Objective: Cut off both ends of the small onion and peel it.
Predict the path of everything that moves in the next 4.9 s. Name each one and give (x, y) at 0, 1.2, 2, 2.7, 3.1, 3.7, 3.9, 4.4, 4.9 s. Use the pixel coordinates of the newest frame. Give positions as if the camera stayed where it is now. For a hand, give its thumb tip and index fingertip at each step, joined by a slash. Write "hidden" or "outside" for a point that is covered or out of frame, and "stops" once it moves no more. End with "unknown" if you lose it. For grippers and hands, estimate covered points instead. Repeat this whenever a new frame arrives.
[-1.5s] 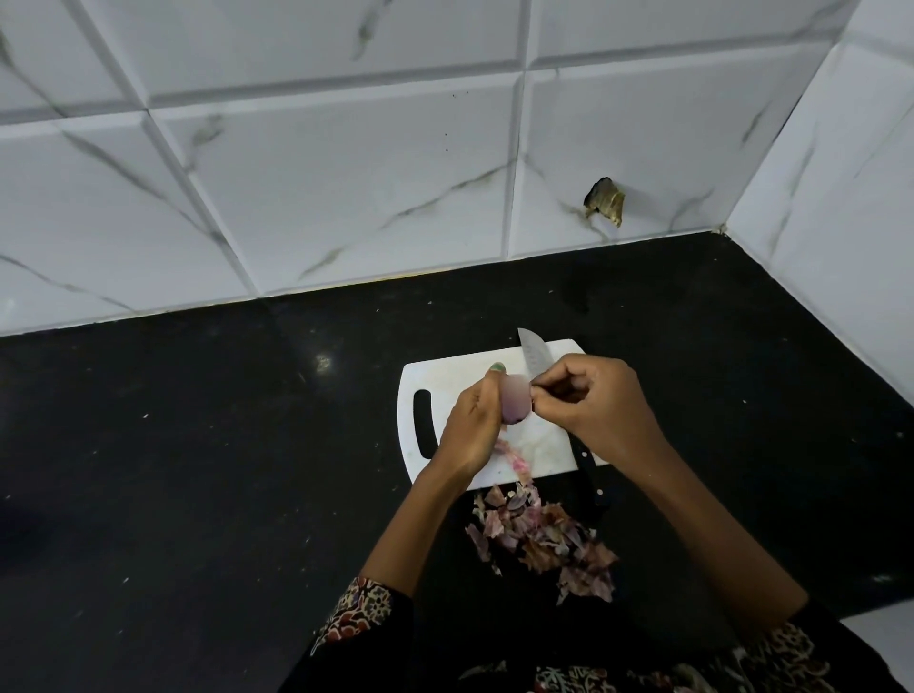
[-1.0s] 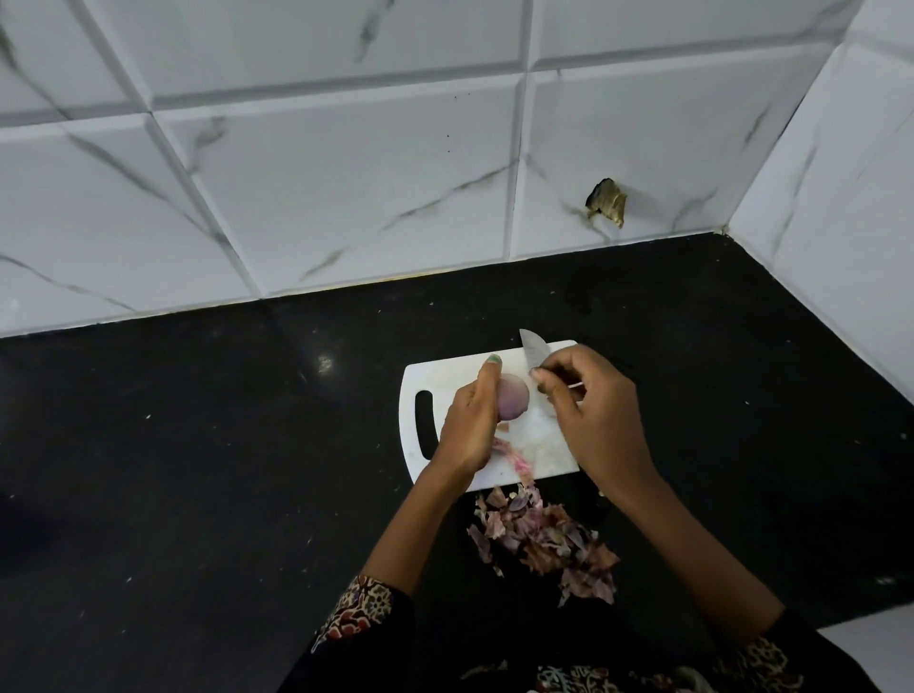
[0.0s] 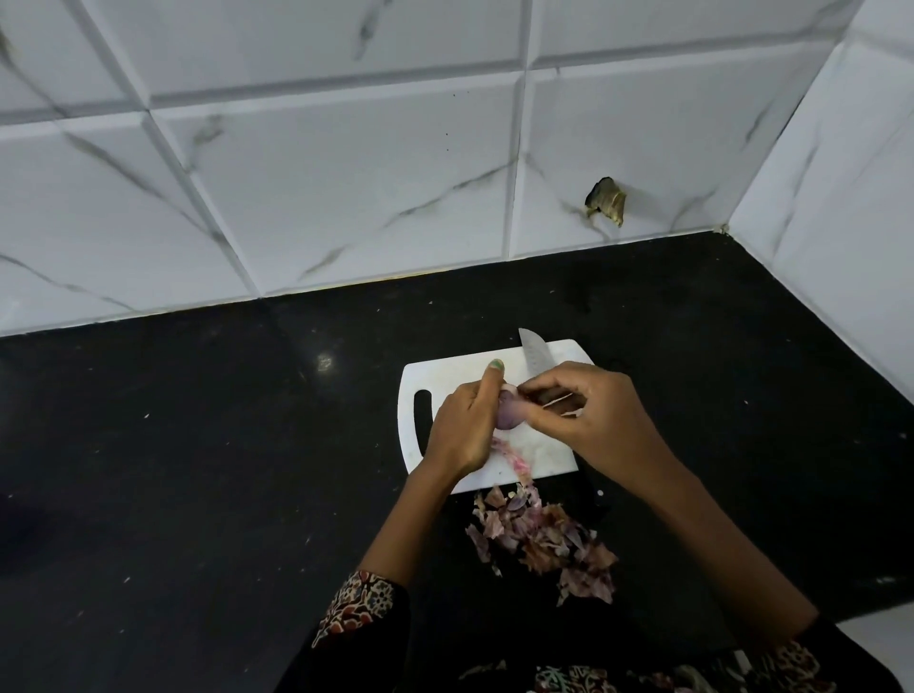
small red onion: (508, 409) (514, 401) (497, 389) (505, 408) (518, 409) (520, 402) (523, 400) (519, 398) (514, 392)
left hand: (500, 360)/(512, 423) (510, 359)/(524, 402) (478, 362)/(502, 392) (492, 359)/(516, 425) (510, 358)/(522, 423) (517, 364)/(527, 396) (519, 368)/(529, 397) (498, 365)/(529, 380) (504, 376)/(530, 385)
right hand: (518, 406)/(516, 390) (531, 382)/(533, 395) (508, 441)/(528, 465) (516, 401)/(507, 393) (537, 388)/(525, 387) (533, 385)/(527, 385) (537, 383)/(529, 380) (557, 366)/(549, 361) (564, 359)/(558, 357)

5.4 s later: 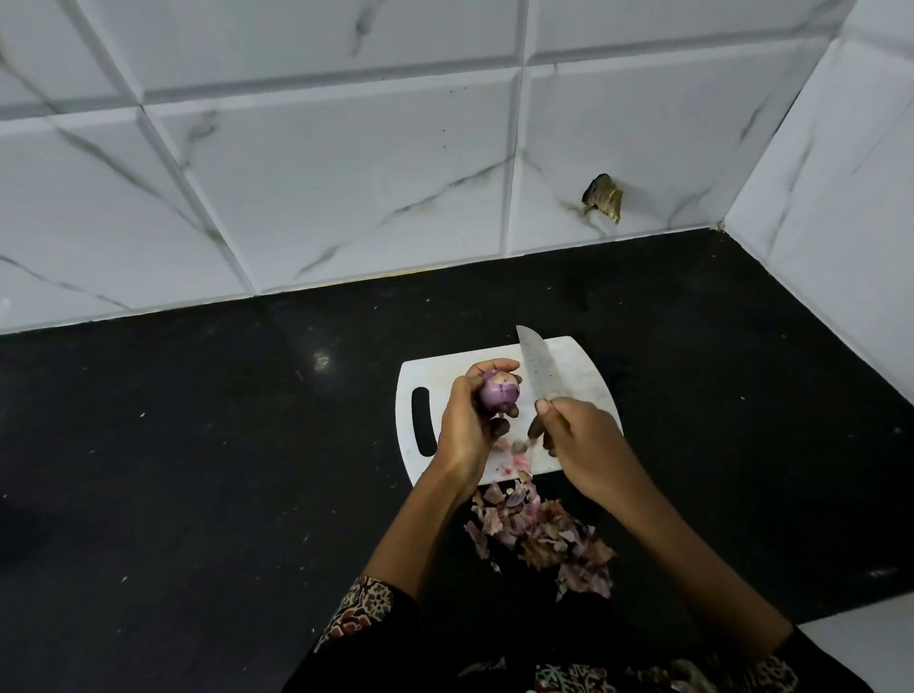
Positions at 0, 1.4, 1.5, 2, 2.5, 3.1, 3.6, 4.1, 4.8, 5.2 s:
small red onion: (498, 390) (510, 396) (511, 396) (509, 394) (506, 393) (499, 387) (505, 397) (513, 405) (502, 403) (501, 402)
left hand: (481, 381)/(521, 374) (502, 383)/(530, 365) (506, 384)/(531, 367) (506, 378)/(528, 363) (499, 377)/(519, 363) (498, 378)/(520, 362) (501, 386)/(523, 365) (504, 390)/(528, 372) (488, 388)/(518, 371) (490, 384)/(521, 371)
right hand: (534, 401)/(531, 435) (521, 403)/(524, 393) (521, 405)/(524, 394) (522, 388)/(517, 379) (517, 386)/(511, 391) (507, 392)/(508, 380) (520, 396)/(517, 391) (526, 402)/(528, 402) (516, 405)/(515, 398) (510, 411)/(514, 397)

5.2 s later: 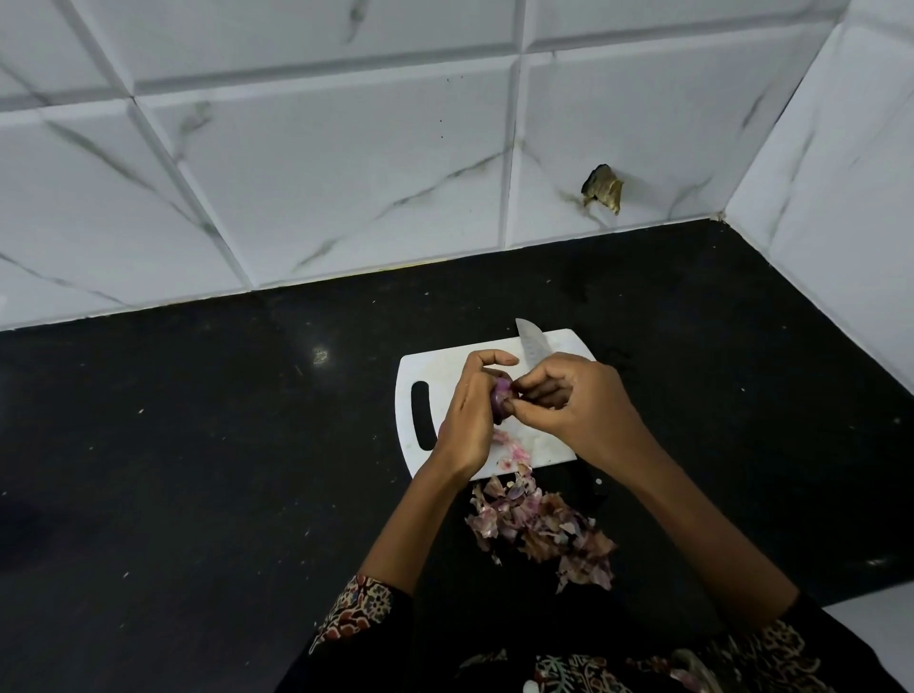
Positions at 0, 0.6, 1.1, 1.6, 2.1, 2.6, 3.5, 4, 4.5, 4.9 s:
small red onion: (501, 396) (500, 401) (495, 393) (494, 396) (491, 398) (486, 398) (492, 392) (485, 392) (490, 386) (483, 390)
left hand: (490, 377)/(521, 364) (485, 371)/(514, 370) (484, 383)/(506, 366) (476, 377)/(508, 369) (475, 378)/(507, 370) (476, 374)/(504, 364) (499, 370)/(503, 363) (486, 372)/(493, 356) (479, 340)/(496, 367) (462, 353)/(500, 368)
right hand: (510, 405)/(514, 391) (519, 392)/(512, 389) (510, 387)/(505, 388) (545, 378)/(533, 381) (496, 406)/(499, 380) (493, 402)/(497, 382) (507, 383)/(503, 384) (506, 368)/(516, 358) (522, 365)/(524, 366) (545, 394)/(539, 424)

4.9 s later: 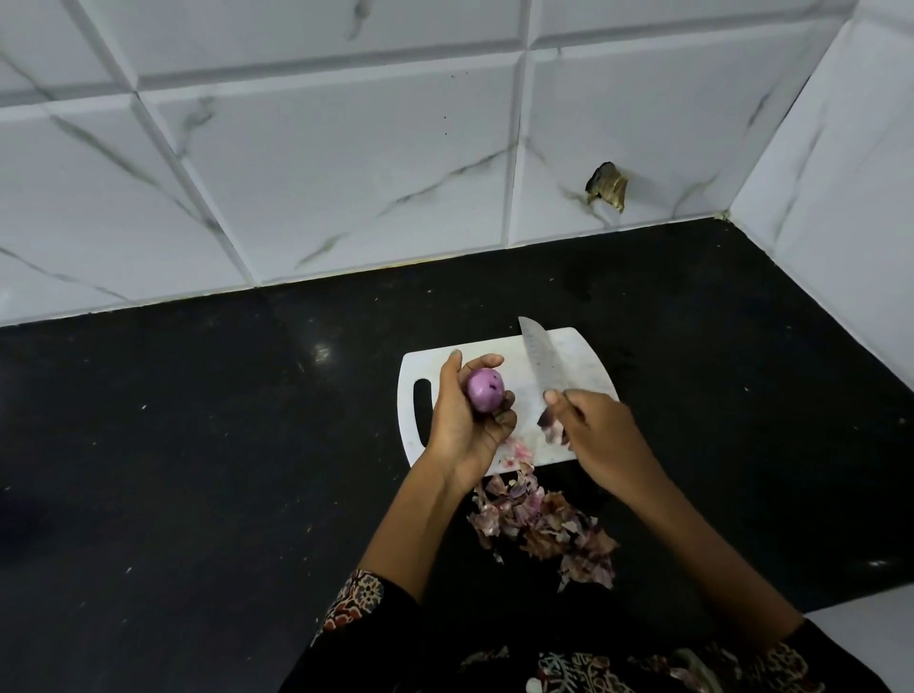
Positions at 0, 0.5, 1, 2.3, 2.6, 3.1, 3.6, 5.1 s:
small red onion: (486, 389) (504, 378) (501, 388) (493, 394) (497, 395) (505, 401) (507, 402) (485, 387)
left hand: (465, 351)/(503, 367) (495, 355)/(519, 356) (467, 333)/(523, 382) (462, 337)/(514, 400) (468, 334)/(495, 413) (485, 338)/(509, 431) (481, 339)/(519, 421) (458, 350)/(510, 369)
right hand: (548, 392)/(542, 423) (545, 416)/(539, 412) (512, 389)/(510, 369) (505, 403)/(503, 383) (520, 388)/(515, 389) (526, 406)/(517, 394) (532, 381)/(525, 380) (542, 477)/(549, 499)

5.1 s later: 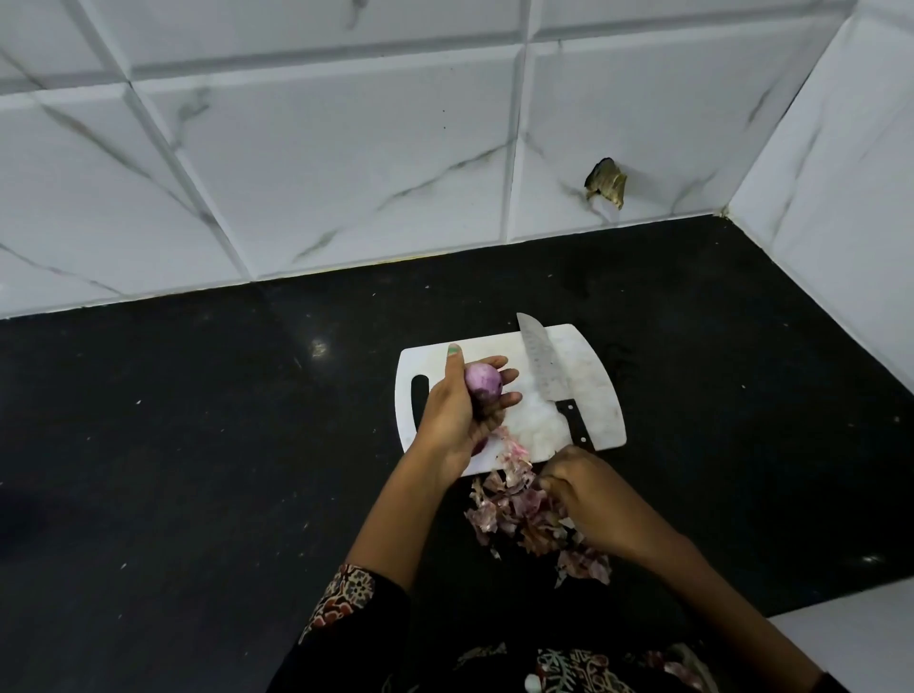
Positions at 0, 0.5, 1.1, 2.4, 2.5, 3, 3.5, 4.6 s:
small red onion: (483, 383) (473, 370) (478, 361) (518, 346) (521, 350) (525, 362) (507, 372) (453, 343)
left hand: (456, 346)/(508, 365) (449, 352)/(500, 359) (449, 341)/(514, 367) (499, 355)/(509, 340) (505, 361)/(500, 331) (507, 381)/(506, 349) (492, 381)/(494, 356) (450, 360)/(452, 330)
right hand: (539, 473)/(546, 495) (538, 465)/(510, 410) (526, 378)/(522, 369) (527, 368)/(524, 340) (530, 378)/(523, 348) (543, 352)/(521, 357) (516, 394)/(514, 353) (454, 361)/(454, 328)

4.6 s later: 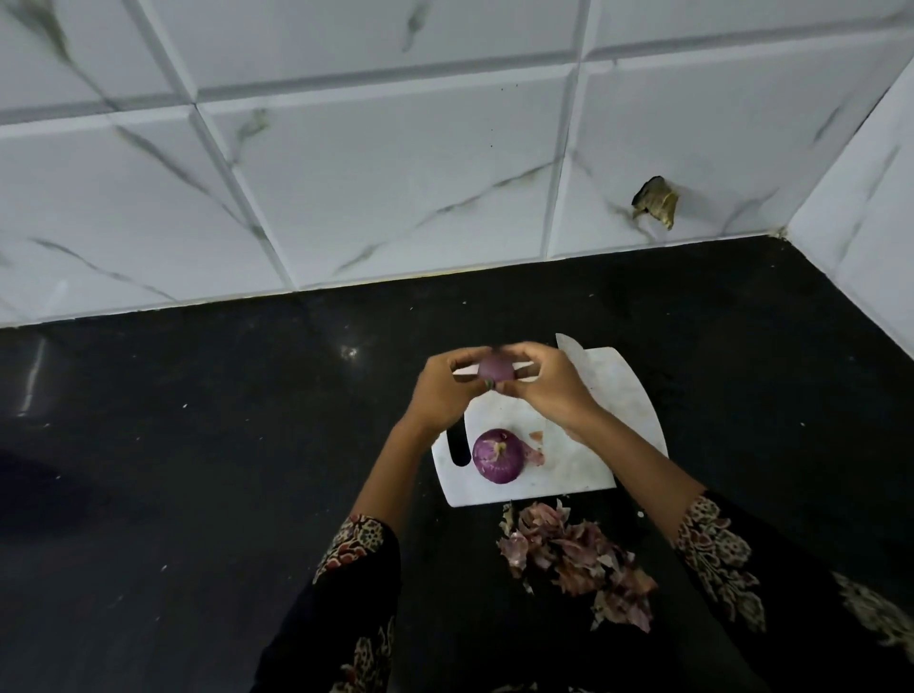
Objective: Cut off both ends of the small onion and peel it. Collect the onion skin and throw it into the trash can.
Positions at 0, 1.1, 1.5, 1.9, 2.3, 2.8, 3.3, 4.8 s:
small red onion: (496, 370) (487, 394) stops
pile of onion skins: (576, 559) (576, 559) (576, 559) (576, 559) (576, 559) (576, 559) (544, 545) (531, 548)
black-handled kitchen knife: (577, 360) (577, 360) (577, 360) (577, 360) (606, 438) (595, 416) stops
left hand: (488, 383)/(491, 352) (480, 406)/(472, 375) (483, 400)/(473, 376) (469, 411)/(469, 386) (490, 503)/(447, 435) (485, 479)/(443, 418) (527, 530)/(486, 467) (498, 528)/(510, 498)
right hand: (493, 384)/(494, 349) (580, 503)/(546, 483) (541, 457)/(535, 415) (610, 473)/(614, 460) (609, 483)/(623, 439) (606, 461)/(619, 421) (567, 542)/(550, 499) (552, 545)/(555, 531)

